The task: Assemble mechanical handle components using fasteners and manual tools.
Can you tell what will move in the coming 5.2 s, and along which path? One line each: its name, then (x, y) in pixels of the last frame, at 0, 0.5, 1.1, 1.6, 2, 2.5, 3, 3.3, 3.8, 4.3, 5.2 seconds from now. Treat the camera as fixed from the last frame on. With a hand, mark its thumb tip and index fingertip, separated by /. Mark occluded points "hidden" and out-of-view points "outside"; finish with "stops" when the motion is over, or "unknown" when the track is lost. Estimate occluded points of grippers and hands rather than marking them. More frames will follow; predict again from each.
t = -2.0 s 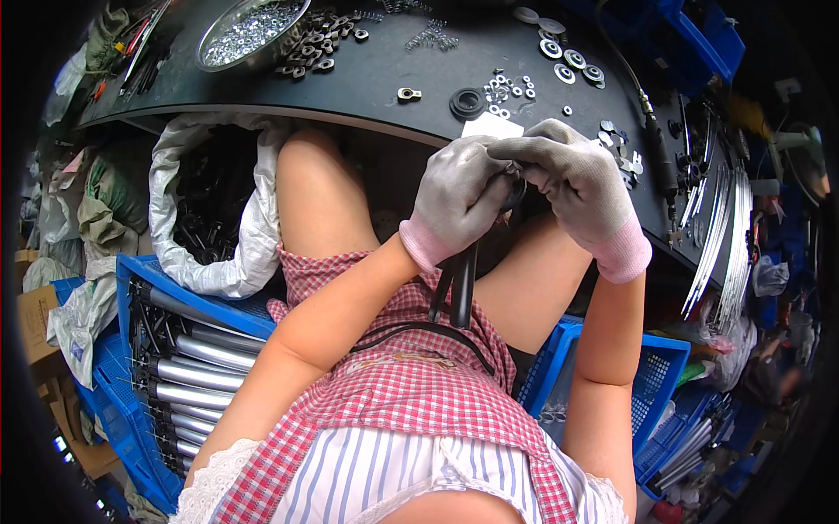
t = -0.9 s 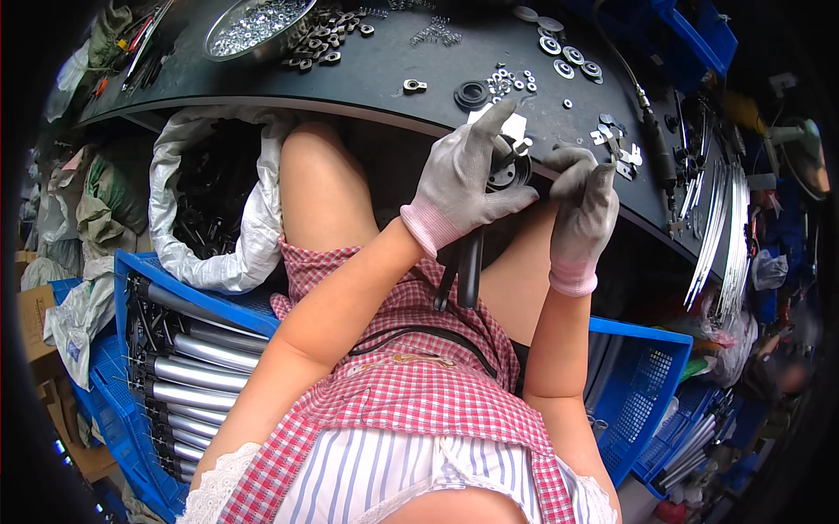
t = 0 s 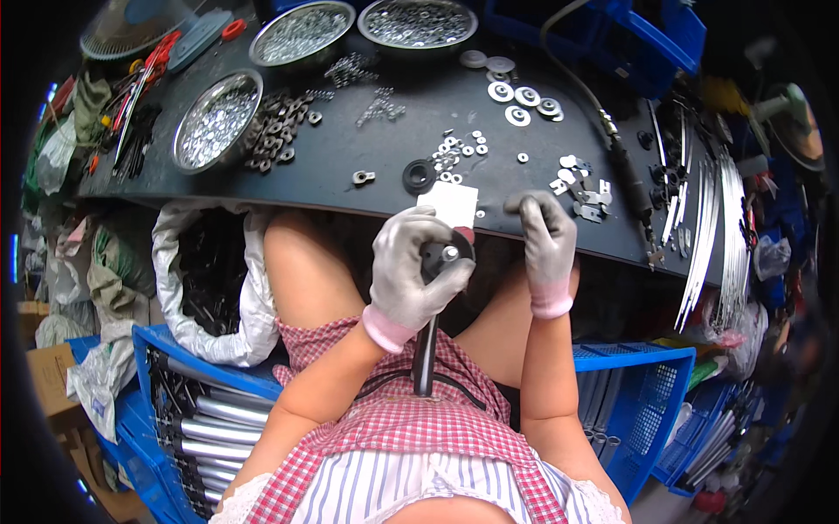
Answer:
steel plunger rod: (450, 253) (464, 257) (466, 243) (456, 254) (458, 255) (468, 259) (470, 254) (474, 258) hidden hidden hidden
round metal backing disc: (518, 117) (519, 113) (498, 107) (456, 254) (458, 255) (468, 259) hidden hidden hidden hidden hidden
white plastic piston disc: (499, 64) (499, 64) (499, 64) (499, 64) (498, 61) (489, 47) (462, 254) (466, 256) (461, 252) stops
small steel nut: hidden hidden hidden hidden hidden (455, 177) (455, 177) (454, 175) (461, 248) (458, 249) (452, 247)
left hand: (466, 269)/(443, 237) (478, 269)/(465, 229) (479, 268)/(459, 214) (488, 318)/(458, 216) (472, 287)/(462, 238) (474, 279)/(468, 232) (491, 295)/(473, 216) (499, 305)/(469, 225) (511, 299)/(472, 222) (513, 301)/(472, 220) (508, 287)/(472, 216)
right hand: (521, 198)/(507, 204) (519, 118)/(533, 105) (495, 128)/(498, 111) (524, 197)/(516, 176) (492, 60)/(499, 49) (499, 62)/(496, 50) (508, 188)/(506, 177) (467, 181)/(480, 171) (493, 274)/(482, 246) (498, 278)/(485, 241) (521, 254)/(470, 239)

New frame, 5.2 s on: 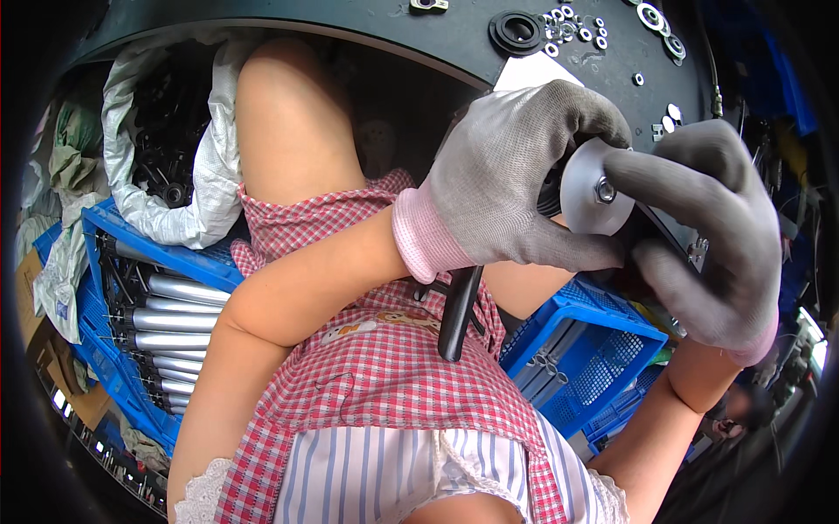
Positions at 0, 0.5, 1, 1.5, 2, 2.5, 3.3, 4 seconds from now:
black caulking gun handle frame: (505, 223) (502, 211) (498, 211) (481, 228) (651, 458) (634, 285) (156, 57) (374, 85)
steel plunger rod: hidden hidden hidden hidden (588, 376) (730, 316) (768, 158) hidden
white plastic piston disc: (598, 187) (596, 186) (583, 188) (589, 239) (671, 515) (775, 386) hidden hidden
small steel nut: (606, 190) (596, 185) (576, 185) (586, 231) hidden hidden hidden hidden
aluminium barrel tube: hidden hidden hidden hidden hidden hidden (527, 387) (550, 455)
left hand: (612, 254)/(616, 140) (562, 188)/(559, 161) (547, 184)/(560, 154) (548, 204)/(571, 192) (495, 297)/(483, 283) (592, 324)/(636, 245) (226, 88)/(229, 32) (308, 88)/(309, 17)
right hand: (658, 231)/(617, 181) (689, 185)/(635, 120) (700, 288)/(658, 144) (413, 230)/(436, 171) (616, 432)/(630, 410) (548, 298)/(573, 288) (539, 379)/(553, 387) (562, 461)/(559, 469)

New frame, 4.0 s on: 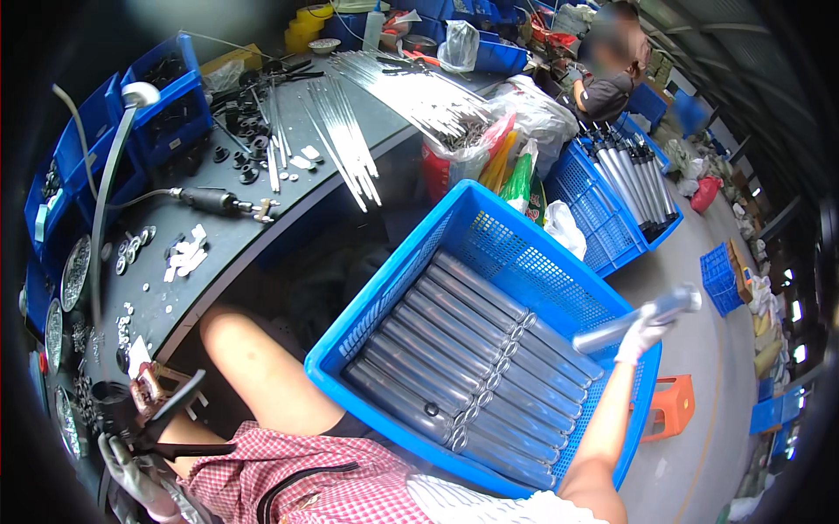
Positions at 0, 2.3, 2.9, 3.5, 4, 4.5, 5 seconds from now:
black caulking gun handle frame: (138, 430) (85, 422) (118, 484) outside (184, 522) outside (161, 517)
aluminium barrel tube: (637, 321) (55, 351) (58, 375) (61, 393) (147, 363) (142, 416) (172, 404)
black ribbed end cap: hidden hidden hidden (264, 273) (231, 217) (154, 316) (196, 300)
left hand: (125, 449)/(106, 432) (77, 390)/(46, 358) unknown
right hand: (645, 304)/(662, 301) (253, 293)/(261, 299) (357, 316)/(355, 305) (264, 253)/(262, 242) (218, 237)/(237, 202) (203, 381)/(130, 282) (246, 374)/(157, 277)

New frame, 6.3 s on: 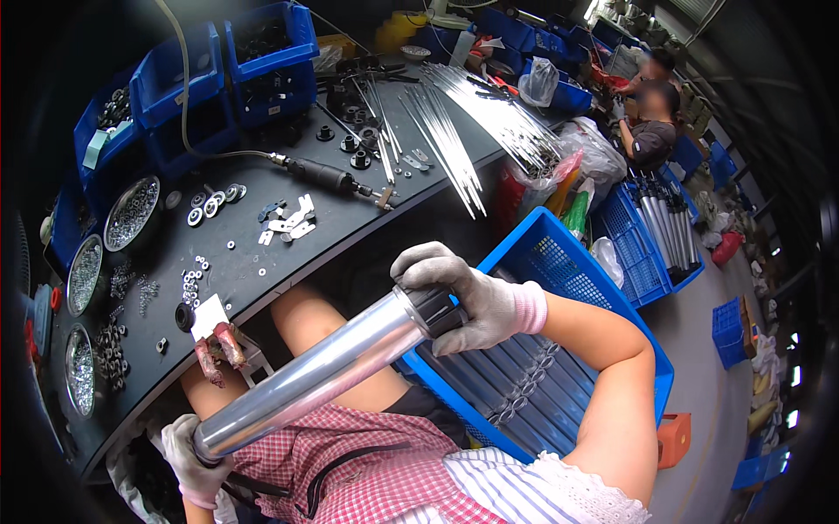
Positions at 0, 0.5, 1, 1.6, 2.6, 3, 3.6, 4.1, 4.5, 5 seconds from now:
black caulking gun handle frame: (216, 465) (202, 473) (197, 481) (184, 480) (191, 470) hidden hidden hidden hidden hidden
aluminium barrel tube: (315, 373) (305, 384) (299, 417) (266, 419) (249, 422) (188, 500) hidden hidden hidden hidden
black ribbed end cap: (433, 307) (439, 330) (423, 370) (380, 379) (361, 394) (290, 492) outside outside outside hidden
left hand: (221, 452)/(194, 426) (208, 458)/(180, 421) (206, 473)/(172, 427) (194, 473)/(165, 437) (181, 467)/(152, 434) unknown
right hand: (439, 362)/(404, 277) (411, 311)/(397, 310) (425, 406)/(381, 369) (377, 394)/(322, 330) (362, 431)/(318, 348) (346, 474)/(267, 446) outside (251, 515)/outside (241, 503)/(234, 510) (254, 480)/(238, 487)

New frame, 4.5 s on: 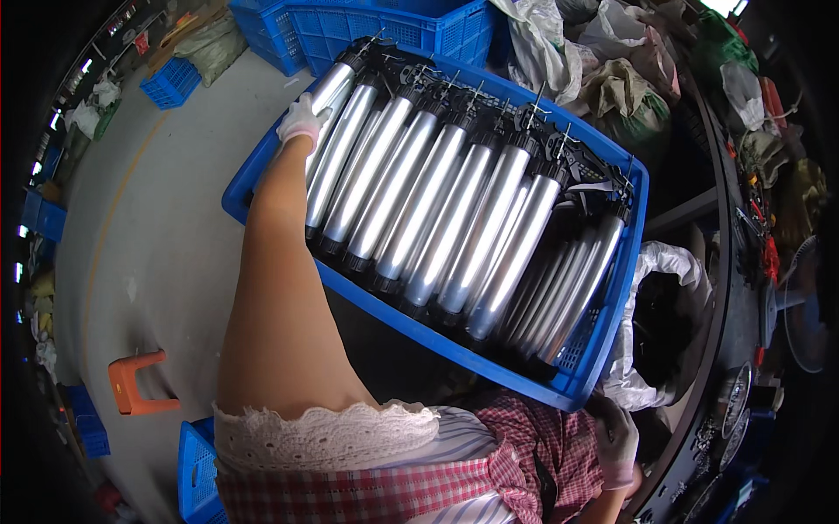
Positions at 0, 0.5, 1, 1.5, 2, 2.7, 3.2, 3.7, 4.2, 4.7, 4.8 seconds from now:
black caulking gun handle frame: (370, 55) (422, 77) (422, 77) hidden hidden hidden hidden hidden hidden hidden hidden
aluminium barrel tube: (315, 111) (374, 151) (374, 151) hidden hidden hidden hidden hidden hidden hidden hidden
black ribbed end cap: (410, 320) (347, 251) hidden hidden hidden hidden hidden hidden hidden hidden hidden
black caulking gun handle frame: hidden hidden (679, 334) (675, 453) (663, 443) (685, 502) (668, 517) (654, 503) (661, 510) stops
small coil spring: hidden hidden hidden hidden (675, 484) (675, 512) (656, 522) (642, 505) (648, 513) stops
left hand: (330, 111)/(308, 96) (638, 258)/(652, 254) (688, 335)/(681, 325) (672, 462)/(668, 447) (668, 432)/(677, 431) (672, 508)/(681, 500) (652, 519)/(658, 516) (646, 502)/(646, 505) (651, 509)/(653, 509) stops
right hand: (603, 420)/(608, 400) (592, 463)/(607, 446) (603, 502)/(617, 496) (653, 471)/(650, 466) (669, 488)/(674, 488) (677, 513)/(670, 513) outside outside outside outside outside/(643, 522)

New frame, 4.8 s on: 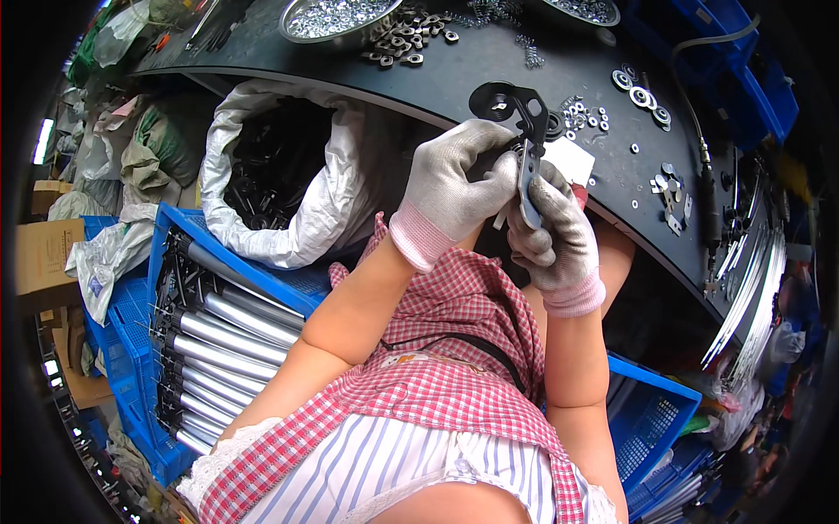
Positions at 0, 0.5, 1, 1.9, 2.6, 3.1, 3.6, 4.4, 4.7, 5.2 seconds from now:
black caulking gun handle frame: (518, 122) (483, 133) (379, 170) (419, 149) (511, 155) (564, 189) (473, 169) (535, 203) (538, 220) (553, 289)
small coil spring: (519, 153) hidden hidden hidden hidden hidden hidden (475, 192) (480, 212) (509, 279)
flat metal release lever: (530, 186) (496, 169) (394, 190) (427, 173) (499, 199) (564, 227) (531, 220) (458, 207) (466, 223) (495, 283)
small metal drive plate: hidden hidden (457, 41) hidden hidden hidden hidden (533, 195) (542, 225) (558, 296)
small coil spring: hidden hidden hidden (500, 96) (522, 166) hidden hidden (563, 197) (571, 233) (579, 303)
steel plunger rod: hidden hidden hidden hidden hidden hidden (733, 307) (673, 242) (656, 243) (653, 299)
left hand: (508, 159)/(512, 146) (498, 218)/(483, 156) (399, 219)/(379, 180) (424, 207)/(414, 145) (492, 228)/(529, 178) (512, 228)/(567, 178) (451, 213)/(479, 152) (440, 261)/(527, 174) (438, 272)/(530, 193) (437, 324)/(544, 280)
right hand: (538, 177)/(527, 184) (498, 178)/(499, 176) (456, 53)/(473, 34) (511, 114)/(500, 101) (542, 194)/(535, 174) (628, 231)/(626, 219) (726, 306)/(730, 309) (724, 282)/(729, 258) (703, 273)/(703, 246) (683, 335)/(666, 308)

